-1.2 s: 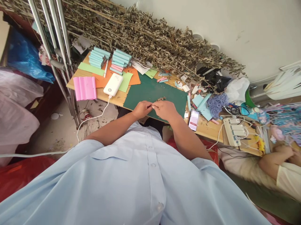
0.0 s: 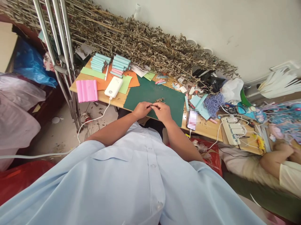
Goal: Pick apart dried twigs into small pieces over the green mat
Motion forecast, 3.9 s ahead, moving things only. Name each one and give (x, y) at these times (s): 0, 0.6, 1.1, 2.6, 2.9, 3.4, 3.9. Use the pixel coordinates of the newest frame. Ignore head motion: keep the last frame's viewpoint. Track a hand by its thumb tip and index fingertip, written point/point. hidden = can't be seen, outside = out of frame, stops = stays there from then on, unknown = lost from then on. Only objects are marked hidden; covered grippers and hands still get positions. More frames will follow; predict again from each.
right hand: (153, 106)/(151, 106) (156, 104)/(154, 102) (154, 107)/(151, 105) (157, 107)/(153, 107) stops

